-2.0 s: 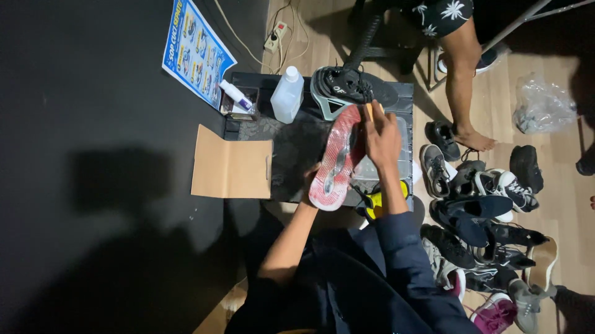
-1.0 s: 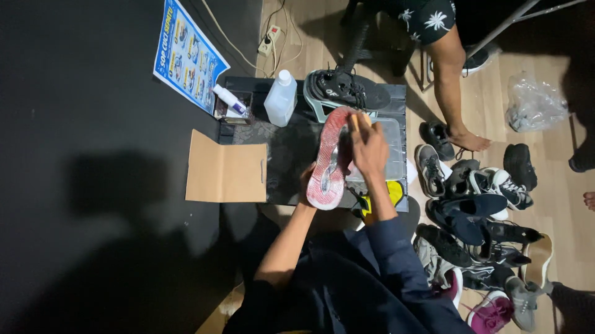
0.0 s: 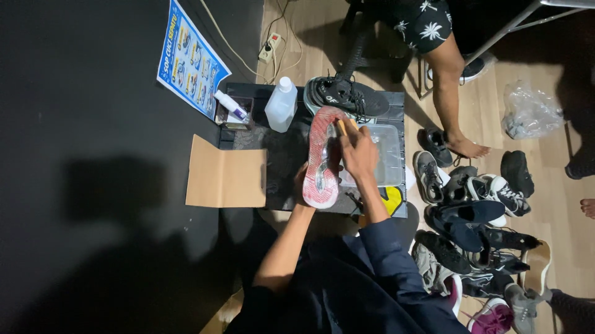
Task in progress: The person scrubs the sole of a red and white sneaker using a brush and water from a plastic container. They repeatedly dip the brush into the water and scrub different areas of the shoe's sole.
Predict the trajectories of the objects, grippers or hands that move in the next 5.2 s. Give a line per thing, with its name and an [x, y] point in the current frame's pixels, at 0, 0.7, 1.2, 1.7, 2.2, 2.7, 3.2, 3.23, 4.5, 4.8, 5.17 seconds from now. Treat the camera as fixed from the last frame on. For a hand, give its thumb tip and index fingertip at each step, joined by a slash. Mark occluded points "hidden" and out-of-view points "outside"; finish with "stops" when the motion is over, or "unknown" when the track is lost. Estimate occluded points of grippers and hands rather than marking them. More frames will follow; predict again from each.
sneaker with red and white sole: [324, 158] [333, 170] [325, 159] [327, 167] [328, 171] [321, 155] [332, 173] [332, 173] [322, 151] [318, 147] [322, 152]
wooden scrub brush: [346, 127] [344, 115] [342, 129] [349, 121] [335, 126] [347, 121] [339, 121] [339, 122] [326, 141] [337, 139] [335, 130]
left hand: [309, 161]/[326, 148] [312, 166]/[331, 154] [309, 165]/[326, 153] [310, 168]/[328, 156] [313, 169]/[329, 160] [301, 165]/[318, 155] [316, 169]/[334, 164] [316, 169]/[334, 162] [306, 155]/[320, 144] [300, 155]/[316, 149] [305, 159]/[322, 142]
right hand: [343, 137]/[345, 117] [340, 123]/[342, 103] [340, 138]/[341, 120] [345, 124]/[349, 113] [332, 136]/[332, 117] [344, 131]/[347, 112] [335, 130]/[338, 111] [334, 132]/[337, 112] [318, 156]/[317, 132] [332, 150]/[334, 130] [330, 140]/[335, 117]

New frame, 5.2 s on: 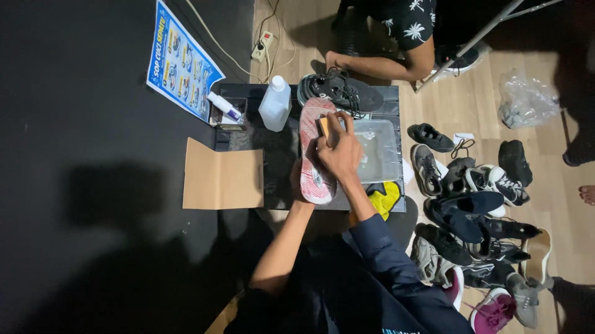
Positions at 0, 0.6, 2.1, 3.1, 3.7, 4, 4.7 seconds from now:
sneaker with red and white sole: [317, 151] [312, 143] [325, 147] [318, 130] [308, 109] [299, 97] [290, 129]
wooden scrub brush: [327, 129] [318, 144] [342, 130] [335, 140] [331, 155] [362, 158] [369, 148]
left hand: [300, 159]/[316, 142] [295, 154]/[313, 142] [310, 156]/[325, 149] [302, 140]/[316, 131] [290, 124]/[299, 116] [284, 108]/[296, 96] [286, 139]/[294, 132]
right hand: [323, 139]/[328, 115] [312, 156]/[312, 132] [338, 138]/[339, 118] [332, 149]/[333, 128] [329, 166]/[325, 141] [359, 164]/[364, 141] [361, 159]/[378, 139]

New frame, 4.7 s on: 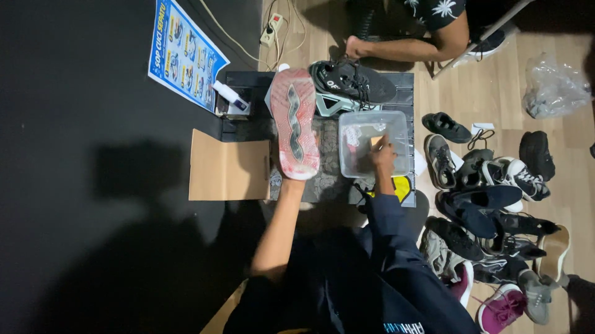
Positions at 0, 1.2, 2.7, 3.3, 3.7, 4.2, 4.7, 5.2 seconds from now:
sneaker with red and white sole: [295, 123] [295, 131] [323, 164] [330, 177] [312, 155] [322, 172] [315, 159] [325, 172]
wooden scrub brush: [377, 143] [378, 140] [354, 118] [336, 122] [337, 127] [328, 123] [334, 132] [350, 124]
left hand: [291, 134]/[299, 126] [290, 139]/[298, 133] [296, 166]/[319, 154] [311, 168]/[326, 156] [305, 168]/[319, 157] [300, 165]/[316, 154] stops
right hand: [369, 153]/[387, 133] [375, 145]/[376, 143] [356, 125]/[359, 103] [333, 129]/[346, 124] [332, 138]/[333, 121] [324, 135]/[323, 116] [330, 146]/[330, 126] [351, 133]/[359, 115]

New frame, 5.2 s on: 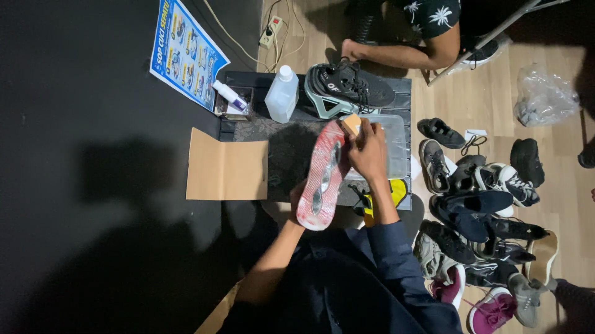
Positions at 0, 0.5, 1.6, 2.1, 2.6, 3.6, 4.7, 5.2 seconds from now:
sneaker with red and white sole: [325, 174] [313, 159] [316, 149] [324, 163] [314, 141] [318, 158] [302, 135] [323, 133]
wooden scrub brush: [351, 126] [320, 148] [334, 143] [334, 130] [312, 149] [330, 147] [331, 152] [323, 147]
left hand: [301, 168]/[317, 157] [300, 168]/[316, 156] [299, 162]/[315, 151] [305, 163]/[322, 152] [293, 153]/[308, 140] [303, 165]/[318, 157] [286, 151]/[299, 138] [309, 148]/[322, 141]
right hand: [353, 136]/[361, 118] [322, 163]/[328, 135] [334, 157]/[341, 131] [334, 145]/[344, 119] [313, 166]/[315, 136] [331, 161]/[334, 136] [325, 162]/[328, 139] [319, 158]/[319, 134]

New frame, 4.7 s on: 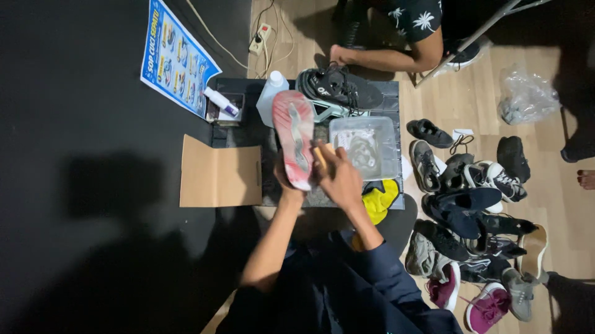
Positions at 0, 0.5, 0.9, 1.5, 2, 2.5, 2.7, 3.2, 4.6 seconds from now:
sneaker with red and white sole: [295, 139] [316, 137] [295, 135] [299, 121] [313, 135] [293, 124] [293, 127] [301, 133] [299, 142]
wooden scrub brush: [324, 154] [315, 149] [326, 154] [314, 153] [326, 143] [313, 158] [329, 153] [311, 156] hidden
left hand: [279, 155]/[292, 142] [302, 152]/[315, 144] [287, 149]/[292, 136] [288, 140]/[297, 130] [298, 149]/[309, 140] [295, 139]/[295, 126] [286, 140]/[291, 128] [291, 149]/[303, 145] [283, 153]/[299, 139]
right hand: [317, 164]/[320, 141] [311, 161]/[311, 137] [320, 164]/[321, 140] [309, 166]/[307, 142] [322, 152]/[323, 129] [307, 172]/[306, 146] [321, 162]/[325, 138] [306, 168]/[304, 144] [311, 183]/[320, 162]

